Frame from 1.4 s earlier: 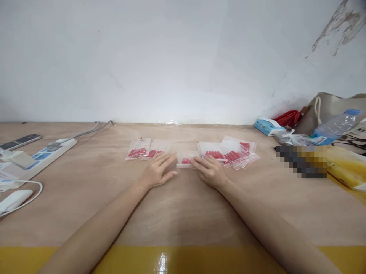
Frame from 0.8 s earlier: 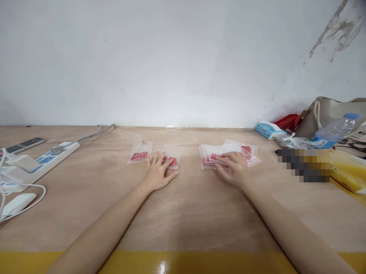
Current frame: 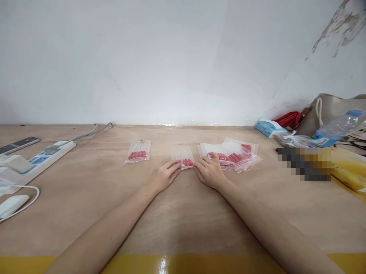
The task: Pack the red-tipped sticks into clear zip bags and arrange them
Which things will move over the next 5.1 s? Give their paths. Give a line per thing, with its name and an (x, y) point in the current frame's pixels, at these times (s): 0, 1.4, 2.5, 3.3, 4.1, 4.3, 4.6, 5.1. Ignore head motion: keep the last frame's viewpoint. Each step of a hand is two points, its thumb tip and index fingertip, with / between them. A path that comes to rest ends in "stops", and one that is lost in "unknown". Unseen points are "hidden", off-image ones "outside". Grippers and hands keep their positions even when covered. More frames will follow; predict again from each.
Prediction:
clear zip bag of red-tipped sticks: (138, 151) (138, 151) (138, 151) (144, 152) (184, 157) (187, 158) stops
clear zip bag of red-tipped sticks: (182, 158) (184, 160) (185, 159) (186, 156) (191, 156) hidden hidden hidden
left hand: (179, 170)/(182, 165) (174, 170)/(176, 170) (174, 168)/(177, 168) (150, 160)/(149, 154) (183, 168)/(186, 158) (179, 168)/(184, 166) (179, 170)/(182, 169) (178, 169)/(178, 170)

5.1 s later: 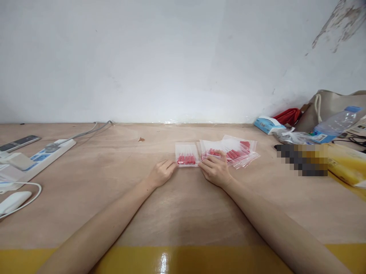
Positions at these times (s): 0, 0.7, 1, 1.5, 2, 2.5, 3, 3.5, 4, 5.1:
clear zip bag of red-tipped sticks: (186, 155) (186, 153) (185, 154) (185, 154) (184, 153) (152, 154) (134, 154) stops
clear zip bag of red-tipped sticks: (214, 149) (214, 149) (214, 149) (214, 149) (209, 150) (177, 151) (179, 150) (163, 149) stops
stack of filled zip bags: (213, 152) (213, 152) (213, 152) (213, 152) (208, 154) (176, 155) (178, 154) (161, 153) (159, 155) (159, 155)
clear zip bag of red-tipped sticks: hidden hidden hidden hidden hidden (228, 151) (227, 151) (194, 152) stops
left hand: (177, 166)/(178, 167) (176, 168)/(180, 166) (176, 166)/(177, 168) (177, 167)/(178, 162) (185, 164)/(191, 156) (158, 166)/(155, 154) (188, 166)/(190, 153) (173, 164)/(175, 158) (189, 167)/(190, 166) (183, 164)/(183, 165)
right hand: (203, 163)/(201, 166) (183, 164)/(181, 167) (190, 164)/(189, 167) (199, 165)/(200, 162) (208, 156)/(209, 149) (178, 155)/(183, 144) (223, 160)/(223, 156) (188, 167)/(189, 157) (208, 163)/(204, 158) (209, 161)/(205, 164)

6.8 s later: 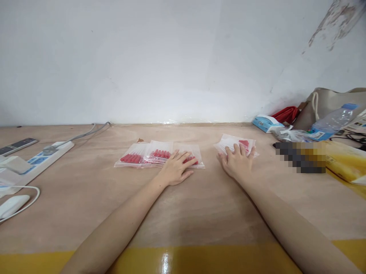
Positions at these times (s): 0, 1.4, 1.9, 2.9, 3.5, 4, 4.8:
clear zip bag of red-tipped sticks: (189, 155) (181, 153) stops
clear zip bag of red-tipped sticks: (231, 149) (206, 155) (204, 156) (204, 156) (203, 156) (203, 156) (201, 158)
left hand: (192, 171)/(196, 160) (199, 166)/(199, 168) (199, 166)/(198, 166) (198, 165)/(195, 169) (199, 166)/(195, 169) (197, 165)/(194, 170) (192, 161)/(200, 159)
right hand: (220, 154)/(225, 151) (213, 171)/(209, 158) (215, 165)/(212, 165) (220, 164)/(219, 168) (202, 166)/(202, 168) (218, 161)/(217, 164) (229, 156)/(230, 152)

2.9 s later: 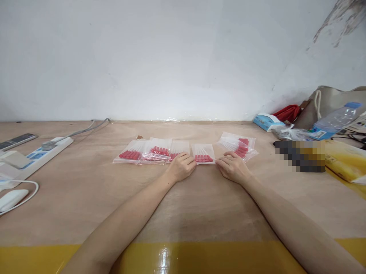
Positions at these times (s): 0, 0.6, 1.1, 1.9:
left hand: (197, 163)/(194, 166) (198, 163)/(194, 167) (196, 163)/(193, 167) (191, 158)/(199, 156)
right hand: (219, 162)/(218, 166) (201, 163)/(201, 166) (218, 159)/(216, 162) (228, 154)/(230, 151)

